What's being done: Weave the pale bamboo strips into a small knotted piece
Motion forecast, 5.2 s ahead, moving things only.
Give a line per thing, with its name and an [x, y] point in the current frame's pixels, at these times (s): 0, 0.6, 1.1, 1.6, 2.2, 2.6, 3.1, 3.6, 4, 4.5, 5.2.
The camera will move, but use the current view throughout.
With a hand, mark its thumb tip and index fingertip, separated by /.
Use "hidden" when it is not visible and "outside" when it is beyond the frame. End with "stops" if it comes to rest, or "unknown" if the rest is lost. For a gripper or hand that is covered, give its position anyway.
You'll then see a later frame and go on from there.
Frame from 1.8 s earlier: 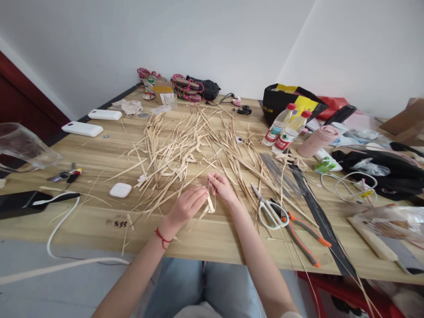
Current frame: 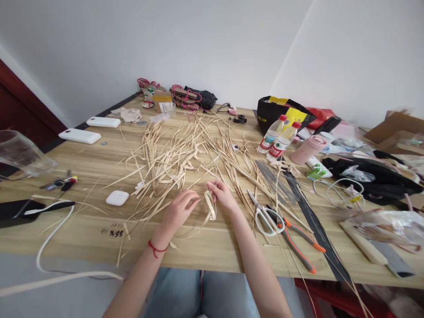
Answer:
knotted bamboo strip piece on a thin loop: [211, 208] [207, 215] [212, 214] [211, 215] [210, 215] [211, 215] [211, 216] [210, 214] stops
left hand: [197, 202]/[200, 200] [198, 206]/[204, 204] [201, 208]/[201, 210] [199, 206]/[200, 210] [198, 206]/[204, 207] [202, 209]/[206, 209] [201, 208]/[206, 210] [200, 206]/[201, 207] [202, 204]/[205, 202] [208, 207]/[205, 203] [211, 215]/[208, 203]
right hand: [208, 183]/[208, 188] [199, 191]/[200, 194] [203, 189]/[207, 194] [204, 189]/[207, 194] [203, 189]/[206, 194] [203, 188]/[206, 194] [203, 188]/[206, 193] [203, 188]/[206, 193] [204, 186]/[205, 190] [206, 184]/[206, 188] [207, 183]/[208, 188]

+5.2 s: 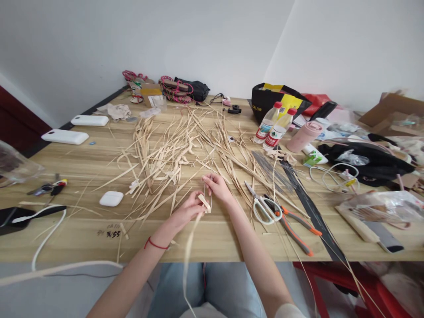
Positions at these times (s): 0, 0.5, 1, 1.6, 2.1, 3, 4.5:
knotted bamboo strip piece on a thin loop: [207, 206] [208, 206] [205, 209] [198, 205] [194, 208] [196, 209] [198, 208]
left hand: [208, 209]/[205, 197] [204, 210]/[200, 201] [182, 237]/[190, 224] [197, 208]/[195, 211] [193, 209]/[191, 213] [194, 217]/[191, 224] [205, 210]/[199, 216]
right hand: [203, 178]/[204, 182] [203, 177]/[205, 182] [203, 177]/[204, 182] [194, 173]/[196, 179] [193, 176]/[194, 181] [195, 176]/[196, 180] [193, 178]/[193, 182]

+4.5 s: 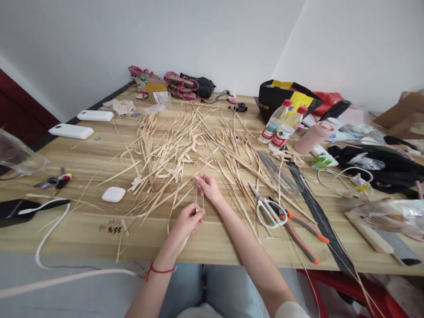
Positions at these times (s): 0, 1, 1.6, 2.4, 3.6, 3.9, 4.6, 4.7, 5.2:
knotted bamboo strip piece on a thin loop: [199, 208] [201, 208] [219, 211] [222, 214] [223, 211] [222, 211] [218, 211] [216, 211] [208, 213]
left hand: [206, 211]/[201, 216] [201, 213]/[198, 217] [218, 226]/[223, 219] [222, 230]/[222, 234] [220, 212]/[216, 214] [220, 207]/[217, 206] [213, 206]/[208, 209] [208, 212]/[206, 214] [207, 223]/[205, 231]
right hand: [195, 177]/[196, 182] [201, 172]/[199, 178] [224, 167]/[220, 183] [227, 169]/[225, 184] [225, 167]/[223, 183] [223, 168]/[221, 184] [213, 166]/[213, 181] [208, 167]/[206, 177] [198, 174]/[196, 178]

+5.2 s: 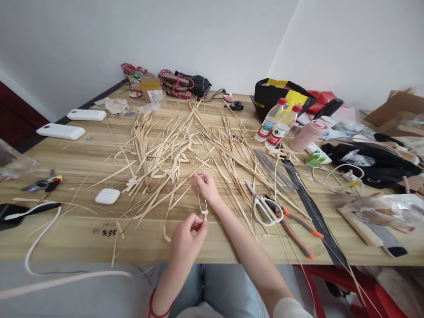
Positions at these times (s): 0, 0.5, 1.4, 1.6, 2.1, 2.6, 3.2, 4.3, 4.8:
knotted bamboo strip piece on a thin loop: [205, 213] [203, 212] [204, 209] [203, 208] [208, 207] [211, 208] [211, 206] [211, 199] [211, 200]
left hand: [204, 223]/[202, 231] [204, 217]/[202, 223] [204, 215]/[202, 224] [198, 204]/[196, 204] [129, 185]/[156, 185] [205, 274]/[228, 250] [212, 198]/[208, 196] [209, 197]/[206, 196] [208, 199]/[202, 188]
right hand: [194, 174]/[193, 178] [194, 176]/[193, 179] [197, 175]/[195, 178] [196, 175]/[195, 177] [200, 173]/[199, 176] [203, 172]/[201, 175] [203, 172]/[202, 175] [214, 198]/[214, 202] [215, 198]/[215, 201]

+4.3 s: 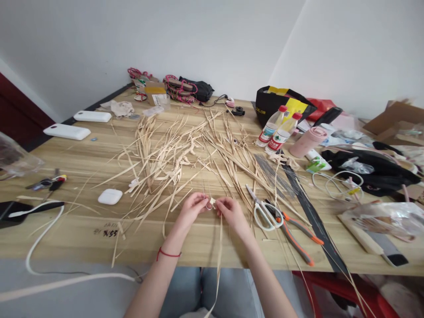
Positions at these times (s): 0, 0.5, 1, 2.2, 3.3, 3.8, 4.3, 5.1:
left hand: [210, 200]/[207, 199] [209, 202]/[203, 191] [210, 201]/[209, 197] [214, 206]/[210, 201] [215, 210]/[210, 199] stops

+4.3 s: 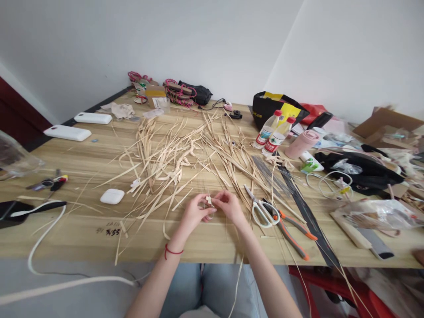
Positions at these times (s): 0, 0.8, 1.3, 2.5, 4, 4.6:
knotted bamboo strip piece on a thin loop: [208, 201] [208, 202] [209, 201] [211, 199] [216, 201] [217, 207]
left hand: [216, 210]/[210, 197] [216, 211]/[210, 197] [217, 211]/[209, 197] [193, 190]/[195, 198] [219, 206]/[207, 188] [212, 198]/[212, 189]
right hand: [212, 200]/[216, 201] [213, 203]/[215, 198] [219, 203]/[218, 203] [210, 201]/[212, 193] [218, 193]/[219, 191] [227, 211]/[227, 209]

